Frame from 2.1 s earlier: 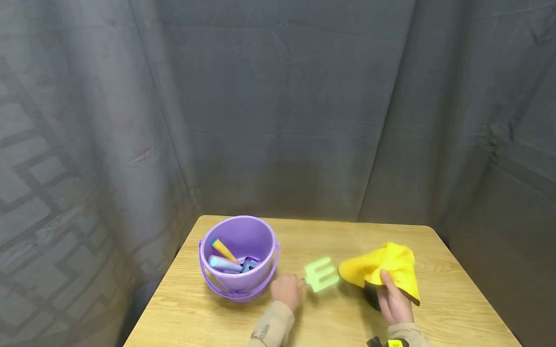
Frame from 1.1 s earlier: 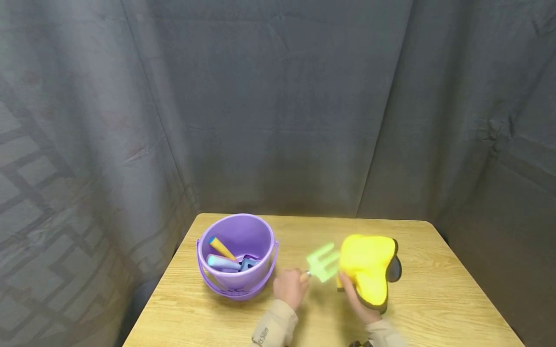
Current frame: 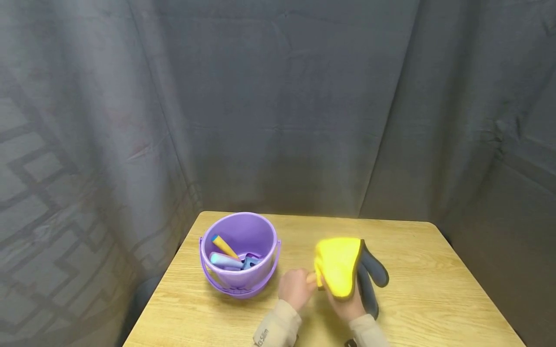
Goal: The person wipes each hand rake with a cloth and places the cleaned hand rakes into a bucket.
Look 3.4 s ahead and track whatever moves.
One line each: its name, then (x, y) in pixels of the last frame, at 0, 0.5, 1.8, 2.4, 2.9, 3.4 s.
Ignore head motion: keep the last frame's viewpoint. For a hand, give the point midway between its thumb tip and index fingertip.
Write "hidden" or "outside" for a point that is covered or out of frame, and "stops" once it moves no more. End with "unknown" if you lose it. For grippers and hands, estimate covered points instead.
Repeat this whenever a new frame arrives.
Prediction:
light green hand rake with wooden handle: (314, 278) (326, 272) (330, 281) (325, 280) (324, 279) (322, 275)
yellow and dark gray cloth: (345, 267) (358, 262) (381, 268) (386, 264) (369, 266) (353, 268)
left hand: (314, 288) (315, 292) (320, 299) (314, 300) stops
right hand: (330, 274) (344, 271) (382, 265) (386, 261) unknown

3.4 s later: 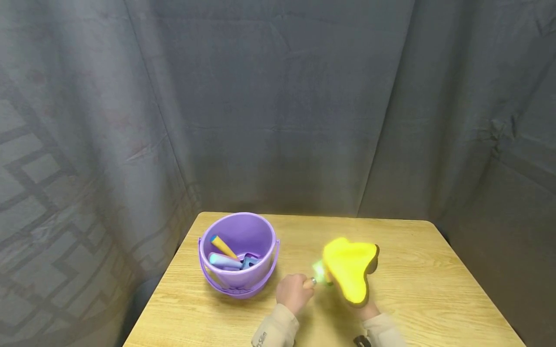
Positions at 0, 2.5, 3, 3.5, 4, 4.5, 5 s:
light green hand rake with wooden handle: (321, 274) (323, 275) (319, 273) (322, 277) (325, 280) (328, 285) (331, 289)
yellow and dark gray cloth: (351, 267) hidden (373, 269) (373, 266) (340, 281) (344, 279) (357, 274)

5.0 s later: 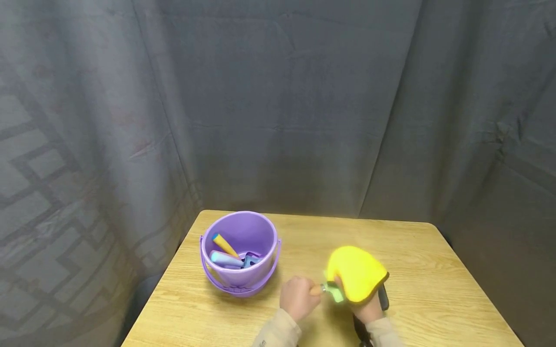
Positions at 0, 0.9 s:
right hand: (349, 286) (364, 275)

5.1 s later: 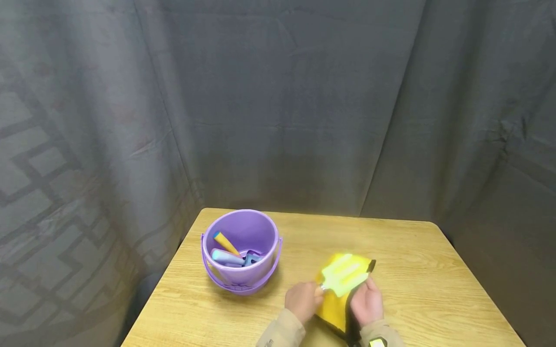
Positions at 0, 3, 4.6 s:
yellow and dark gray cloth: (341, 298) (330, 298) (347, 287)
left hand: (320, 303) (320, 289) (321, 298)
right hand: (372, 273) (352, 264) (374, 259)

